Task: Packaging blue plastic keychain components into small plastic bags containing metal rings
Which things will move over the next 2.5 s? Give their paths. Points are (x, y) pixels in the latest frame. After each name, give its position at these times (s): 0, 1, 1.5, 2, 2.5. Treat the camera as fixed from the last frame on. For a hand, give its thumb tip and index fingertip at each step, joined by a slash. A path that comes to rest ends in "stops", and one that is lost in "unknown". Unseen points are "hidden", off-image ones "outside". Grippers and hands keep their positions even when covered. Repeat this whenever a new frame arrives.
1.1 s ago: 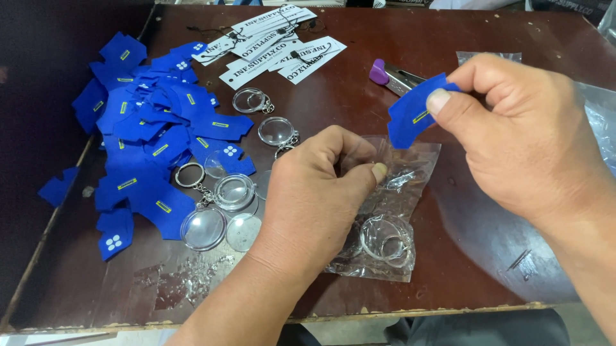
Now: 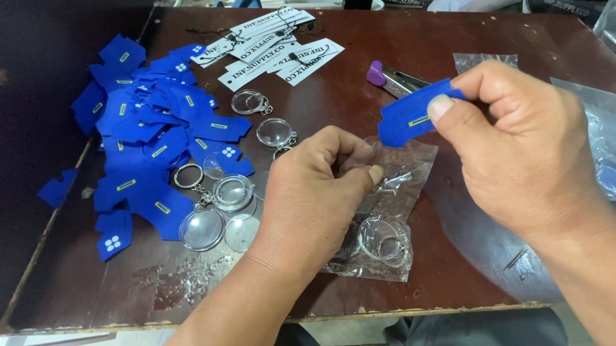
blue shaped piece with yellow label: (412, 115) (421, 109) (426, 109) (429, 112) (423, 118)
left hand: (373, 172)/(368, 171) (376, 162)/(365, 175) (372, 154)/(373, 168) stops
right hand: (443, 101)/(440, 118) (439, 94)/(435, 108) (453, 91)/(441, 115) (455, 95)/(440, 113) (446, 102)/(440, 132)

